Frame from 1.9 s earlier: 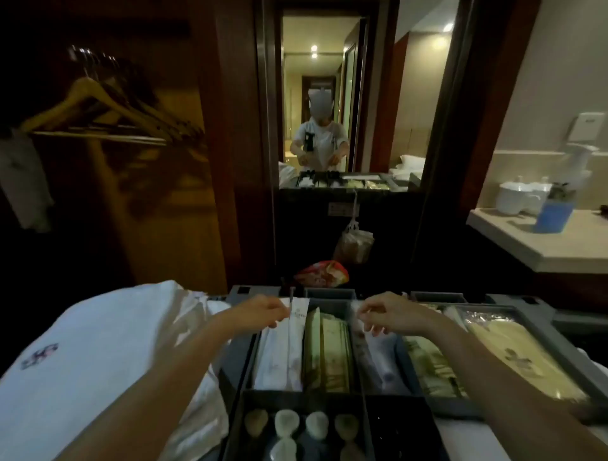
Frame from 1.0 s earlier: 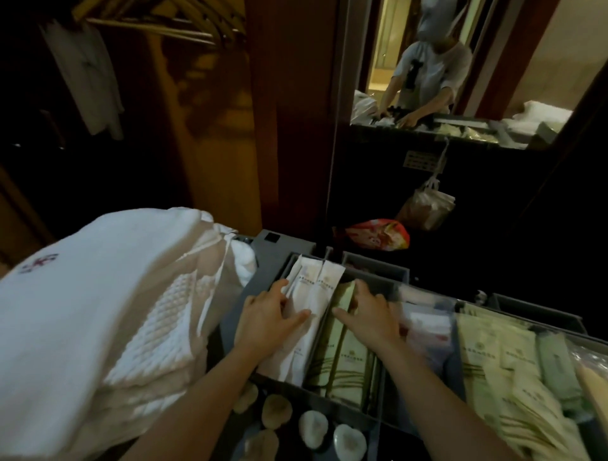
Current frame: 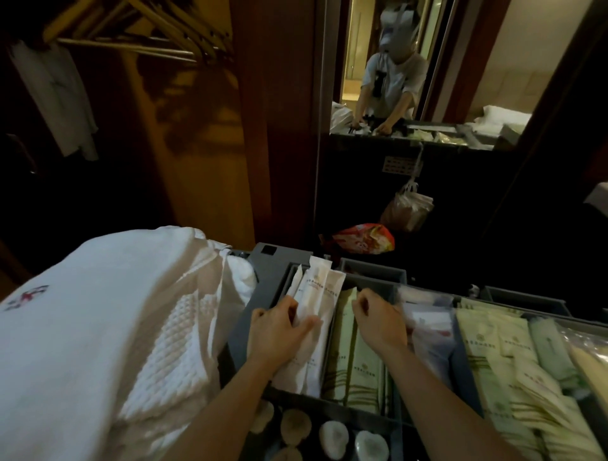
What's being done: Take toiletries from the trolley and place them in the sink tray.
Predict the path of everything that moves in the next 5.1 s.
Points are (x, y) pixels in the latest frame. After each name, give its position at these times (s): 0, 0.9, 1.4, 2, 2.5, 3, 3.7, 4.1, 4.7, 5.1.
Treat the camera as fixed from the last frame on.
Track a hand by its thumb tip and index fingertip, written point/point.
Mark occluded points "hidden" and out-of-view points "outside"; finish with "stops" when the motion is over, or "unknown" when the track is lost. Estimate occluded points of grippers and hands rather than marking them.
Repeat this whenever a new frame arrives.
long white toothbrush packet: (304, 318) (307, 326) (305, 317) (297, 334) (200, 422) hidden hidden hidden hidden hidden
long pale green packet: (366, 356) (370, 354) (360, 339) (353, 339) (305, 335) hidden hidden hidden hidden hidden
left hand: (317, 312)/(299, 316) (317, 314)/(301, 322) (313, 312)/(300, 318) (295, 314)/(290, 341) (204, 391)/(202, 372) unknown
right hand: (353, 298)/(359, 312) (357, 297)/(360, 313) (381, 301)/(382, 305) (353, 322)/(358, 309) (294, 310)/(290, 306) unknown

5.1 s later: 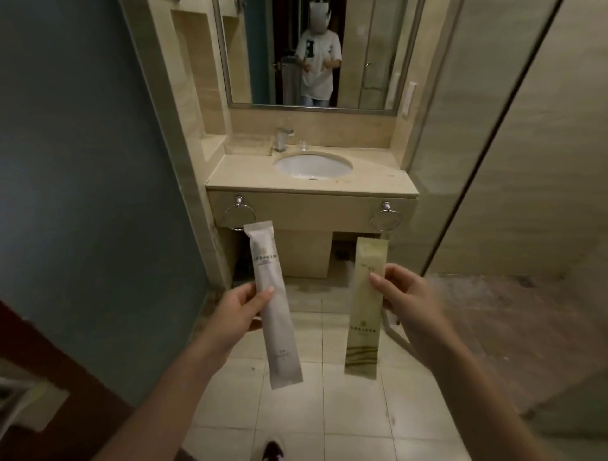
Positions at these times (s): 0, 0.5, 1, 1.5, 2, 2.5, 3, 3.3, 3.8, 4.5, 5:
long white toothbrush packet: (273, 304) (285, 222) (289, 173) (279, 158) (268, 140) (272, 133) (267, 137) (264, 143) (259, 151) (242, 157) (244, 161)
long pale green packet: (366, 308) (301, 200) (299, 173) (289, 154) (273, 135) (275, 129) (270, 133) (268, 137) (263, 145) (252, 144) (250, 146)
clear acrylic drawer tray: (248, 146) (248, 146) (248, 146) (248, 146) (248, 146) (251, 147) (250, 150) (247, 154) (246, 161) stops
left hand: (272, 288)/(278, 284) (282, 202)/(287, 200) (297, 167)/(298, 166) (286, 153)/(285, 149) (259, 139)/(261, 139) (249, 143)/(251, 149) (244, 149)/(247, 152) (241, 156)/(244, 155) (237, 159)/(239, 164) (239, 146)/(237, 148) (237, 154)/(234, 154)
right hand: (370, 277)/(361, 278) (301, 183)/(297, 186) (297, 162)/(295, 163) (289, 155)/(286, 153) (272, 140)/(271, 136) (274, 132)/(274, 129) (269, 136)/(267, 134) (267, 141)/(265, 138) (262, 148)/(260, 147) (253, 147)/(251, 147) (258, 152)/(256, 148)

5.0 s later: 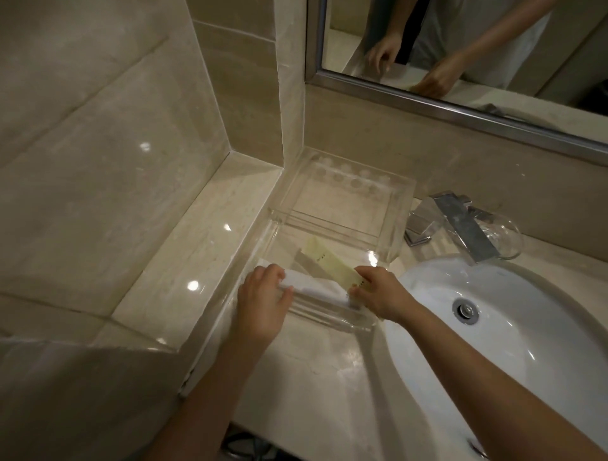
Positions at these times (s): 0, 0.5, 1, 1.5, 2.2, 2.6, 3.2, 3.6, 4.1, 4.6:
long pale green packet: (337, 268) (338, 265) (320, 267) (320, 277) (323, 276) (323, 276) hidden hidden hidden hidden
left hand: (290, 287)/(286, 279) (318, 309)/(310, 278) (305, 302)/(301, 280) (304, 305)/(301, 281) (326, 351)/(318, 326) outside unknown
right hand: (355, 292)/(353, 293) (360, 275)/(353, 278) (343, 272)/(316, 252) (341, 272)/(322, 264) (366, 323)/(352, 315) outside unknown

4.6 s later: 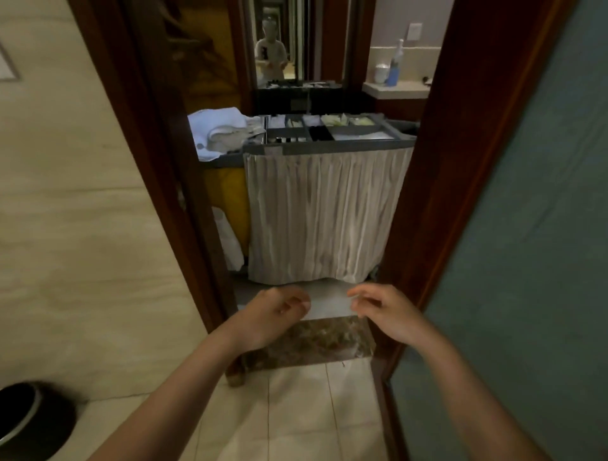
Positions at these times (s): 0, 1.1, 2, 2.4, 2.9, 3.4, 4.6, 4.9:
frosted razor packet: hidden hidden (313, 120) (313, 120) (312, 120) (311, 115) (294, 112) (295, 112)
left hand: (310, 302)/(315, 299) (297, 150)/(301, 151) (309, 112)/(312, 111) (303, 114)/(304, 116) (302, 120)/(302, 120) (303, 116)/(304, 116) (297, 114)/(296, 112) (297, 114)/(297, 113)
right hand: (349, 300)/(344, 295) (332, 156)/(329, 158) (332, 114)/(329, 115) (315, 118)/(315, 120) (309, 128)/(312, 128) (309, 113)/(308, 113) (312, 126)/(311, 125) (311, 118)/(313, 119)

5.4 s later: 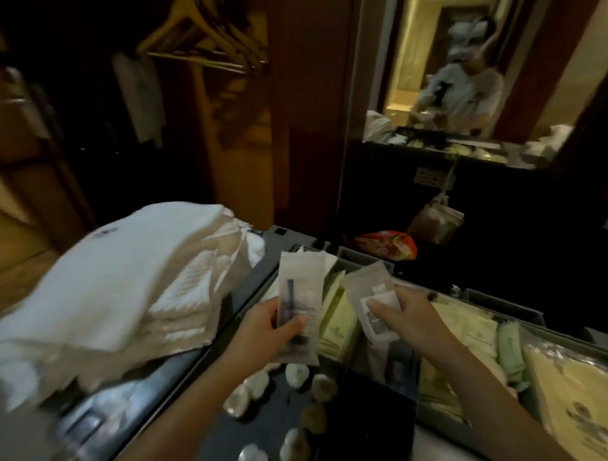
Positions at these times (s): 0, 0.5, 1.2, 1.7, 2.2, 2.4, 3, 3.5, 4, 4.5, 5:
frosted razor packet: (299, 306) outside hidden hidden hidden hidden hidden hidden hidden hidden hidden
frosted vanity kit packet with red nail file: (374, 302) (163, 421) hidden hidden hidden hidden hidden hidden hidden hidden hidden
left hand: (302, 316)/(300, 321) outside unknown
right hand: (366, 299)/(368, 307) (147, 418)/(145, 430) unknown

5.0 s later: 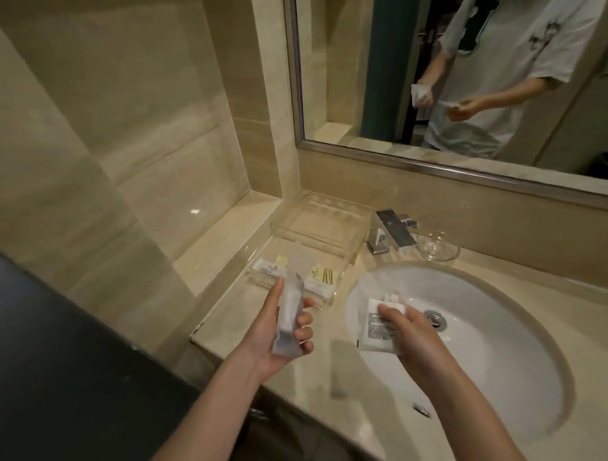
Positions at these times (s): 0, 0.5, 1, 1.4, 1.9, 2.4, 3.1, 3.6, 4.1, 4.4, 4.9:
frosted razor packet: (292, 304) (299, 273) (293, 252) (275, 257) (282, 259) (280, 250) stops
frosted vanity kit packet with red nail file: (381, 314) (340, 248) (325, 231) (323, 231) (327, 242) (327, 250) (285, 251) (293, 251) stops
left hand: (286, 277)/(312, 303) (301, 245)/(321, 269) (284, 247)/(288, 242) (273, 248)/(269, 233) (275, 251)/(274, 241) (280, 247)/(282, 237) (284, 248)/(294, 249) (279, 255)/(282, 243) (288, 260)/(291, 241) (279, 261)/(281, 248) (259, 327)/(264, 323)
right hand: (377, 307)/(371, 309) (336, 242)/(330, 244) (321, 225)/(314, 225) (323, 226)/(316, 222) (329, 234)/(319, 230) (328, 243)/(322, 230) (286, 242)/(291, 235) (302, 258)/(301, 245) (304, 260)/(296, 259) (305, 268)/(306, 262) (292, 305)/(284, 304)

